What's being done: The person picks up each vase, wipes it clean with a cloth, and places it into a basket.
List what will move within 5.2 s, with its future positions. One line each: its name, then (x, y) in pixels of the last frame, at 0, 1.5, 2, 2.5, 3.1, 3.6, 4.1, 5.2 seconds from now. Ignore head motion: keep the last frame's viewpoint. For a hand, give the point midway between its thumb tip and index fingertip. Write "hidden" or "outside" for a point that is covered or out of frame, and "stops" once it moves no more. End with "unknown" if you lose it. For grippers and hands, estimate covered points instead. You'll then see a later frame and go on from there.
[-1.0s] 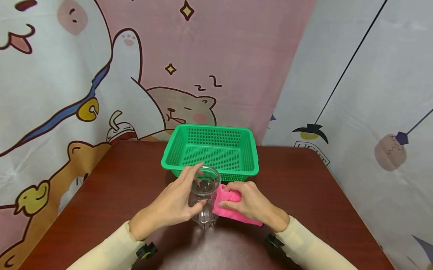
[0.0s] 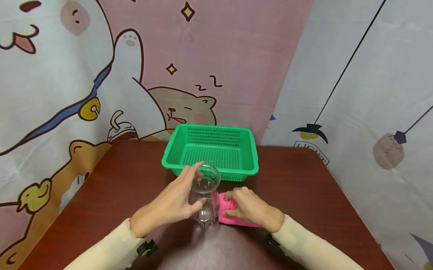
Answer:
pink cloth: (235, 210) (233, 206) (232, 201) (230, 196) (230, 193) (231, 192) (230, 196) (234, 203)
right hand: (228, 209) (226, 205) (224, 196) (224, 190) (227, 186) (225, 187) (223, 190) (226, 203)

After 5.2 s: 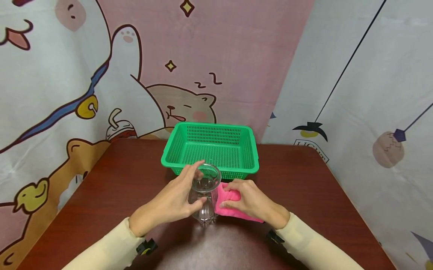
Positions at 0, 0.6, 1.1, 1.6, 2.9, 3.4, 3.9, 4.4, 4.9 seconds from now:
pink cloth: (234, 202) (235, 207) (236, 207) (234, 205) (233, 193) (234, 194) (234, 194) (232, 197) (233, 200)
right hand: (226, 202) (229, 208) (229, 209) (227, 204) (228, 186) (229, 186) (228, 187) (226, 191) (226, 194)

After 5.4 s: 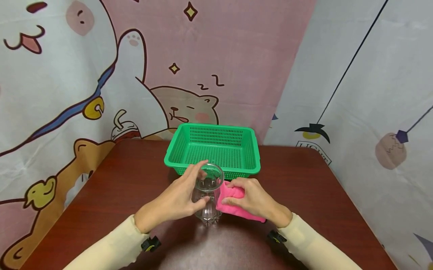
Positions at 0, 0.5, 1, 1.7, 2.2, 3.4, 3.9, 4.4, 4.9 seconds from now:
pink cloth: (236, 202) (238, 206) (238, 208) (238, 208) (238, 207) (234, 196) (236, 190) stops
right hand: (228, 198) (231, 206) (232, 208) (233, 210) (231, 207) (227, 190) (231, 184) stops

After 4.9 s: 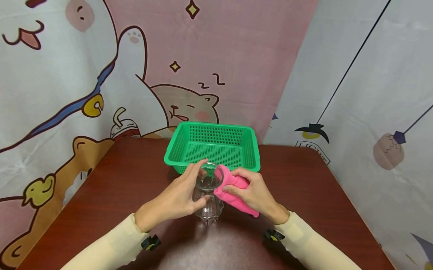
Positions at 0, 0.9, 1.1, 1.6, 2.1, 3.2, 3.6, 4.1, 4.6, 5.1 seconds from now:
pink cloth: (234, 191) (234, 196) (235, 198) (237, 202) (237, 205) (237, 203) (236, 200) (235, 195) (234, 192) (236, 190)
right hand: (229, 185) (227, 191) (227, 194) (230, 203) (232, 207) (230, 203) (228, 198) (227, 191) (227, 188) (230, 185)

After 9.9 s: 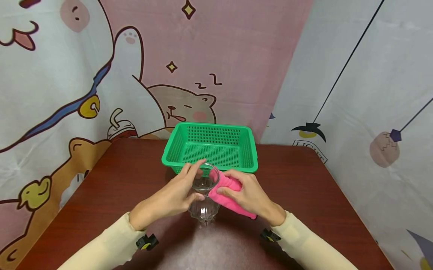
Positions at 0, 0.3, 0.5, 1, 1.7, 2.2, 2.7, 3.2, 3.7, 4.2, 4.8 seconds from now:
pink cloth: (230, 194) (229, 195) (230, 197) (232, 201) (233, 206) (233, 207) (232, 200) (230, 196) (232, 192) (232, 189) (231, 189)
right hand: (222, 186) (221, 187) (222, 189) (223, 196) (226, 202) (224, 200) (223, 191) (221, 185) (224, 178) stops

